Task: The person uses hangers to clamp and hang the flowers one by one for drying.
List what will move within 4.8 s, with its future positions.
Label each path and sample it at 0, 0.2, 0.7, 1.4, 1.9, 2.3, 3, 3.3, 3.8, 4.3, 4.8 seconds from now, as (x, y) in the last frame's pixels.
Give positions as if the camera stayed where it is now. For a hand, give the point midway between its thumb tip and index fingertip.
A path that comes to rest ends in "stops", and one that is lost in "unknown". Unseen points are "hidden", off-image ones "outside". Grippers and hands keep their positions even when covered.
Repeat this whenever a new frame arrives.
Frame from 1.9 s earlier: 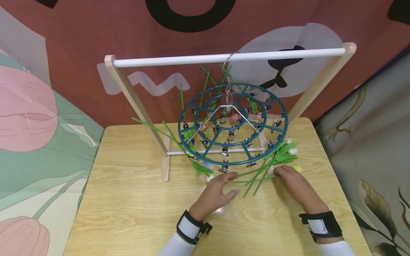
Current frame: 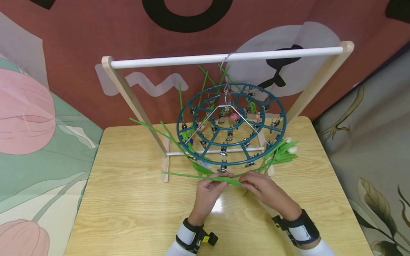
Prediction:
yellow tulip: (215, 178) (213, 178) (209, 176) (210, 173) (208, 172) (207, 172) (209, 172) (209, 172) (205, 168) (205, 171) (212, 168)
left hand: (229, 179) (228, 178) (226, 178) (225, 177) (224, 175) (224, 174) (225, 175) (224, 175) (218, 171) (216, 174) (220, 185)
right hand: (242, 185) (237, 179) (227, 171) (227, 169) (225, 172) (225, 172) (225, 172) (224, 171) (229, 179) (263, 176) (278, 163)

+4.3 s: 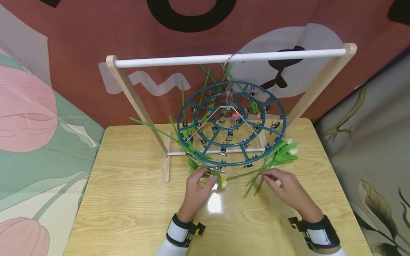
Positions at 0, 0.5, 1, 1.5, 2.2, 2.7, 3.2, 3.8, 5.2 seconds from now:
yellow tulip: (208, 169) (216, 166) stops
light blue tulip: hidden hidden hidden (269, 164) (268, 165) (259, 170) (241, 176) (232, 176) (230, 175)
left hand: (217, 174) (221, 185) (241, 194) (251, 192) (247, 179) (243, 177) (242, 177) (233, 175) (244, 182)
right hand: (264, 177) (279, 164) (273, 161) (271, 158) (274, 161) (265, 171) (254, 175) (256, 181) (248, 163)

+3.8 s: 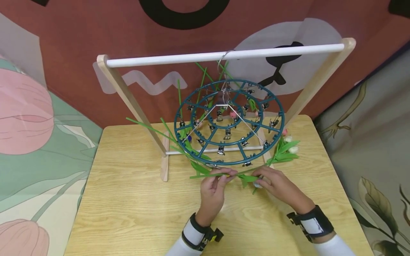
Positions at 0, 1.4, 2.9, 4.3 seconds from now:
left hand: (231, 174) (242, 181) (238, 178) unknown
right hand: (255, 180) (245, 162) (238, 173) unknown

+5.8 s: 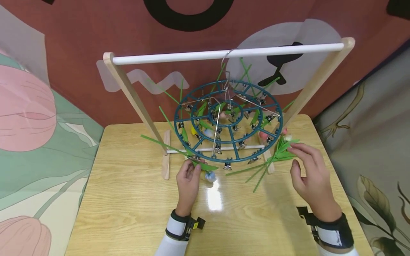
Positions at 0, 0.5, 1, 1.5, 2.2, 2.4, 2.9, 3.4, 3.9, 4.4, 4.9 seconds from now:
pink tulip: (272, 159) (272, 159) (272, 159) (272, 160) (273, 158) (275, 159) (272, 161) (269, 162) (267, 167) (257, 173) (245, 175)
left hand: (201, 162) (200, 162) (195, 174) (238, 192) (252, 177) (253, 174) (249, 168) (248, 168) (252, 178) (246, 173) (253, 175)
right hand: (294, 155) (291, 155) (285, 153) (281, 151) (283, 149) (283, 150) (279, 156) (275, 159) (283, 157) (281, 164) (266, 170)

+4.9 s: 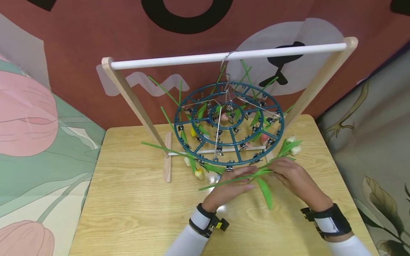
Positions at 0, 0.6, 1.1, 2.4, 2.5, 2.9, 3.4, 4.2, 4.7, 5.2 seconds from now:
pink tulip: (249, 177) (239, 173) (232, 171) (228, 171) stops
left hand: (257, 177) (256, 175) (249, 171) (240, 178) (240, 176) (240, 170) (241, 168) (240, 170) (237, 174) (241, 196)
right hand: (269, 171) (260, 176) (273, 170) (238, 166) (238, 166) (240, 171) (238, 172) (275, 170) (288, 162) (285, 156)

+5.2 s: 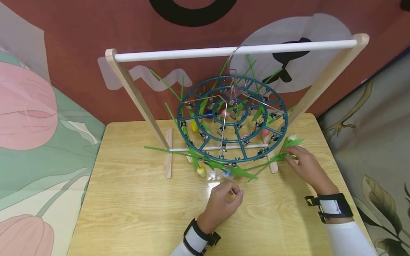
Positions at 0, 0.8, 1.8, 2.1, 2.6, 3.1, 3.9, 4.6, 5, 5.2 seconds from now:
white tulip: (274, 158) (276, 158) (279, 167) (276, 173) (270, 184) (258, 183) (250, 187) (257, 175) (253, 171) (248, 170)
left hand: (243, 193) (270, 184) (263, 178) (261, 184) (254, 187) (261, 180) (260, 185) (264, 178) (257, 173) (254, 174)
right hand: (286, 154) (285, 151) (282, 161) (278, 165) (278, 171) (266, 177) (268, 158) (260, 163) (258, 166) (257, 168)

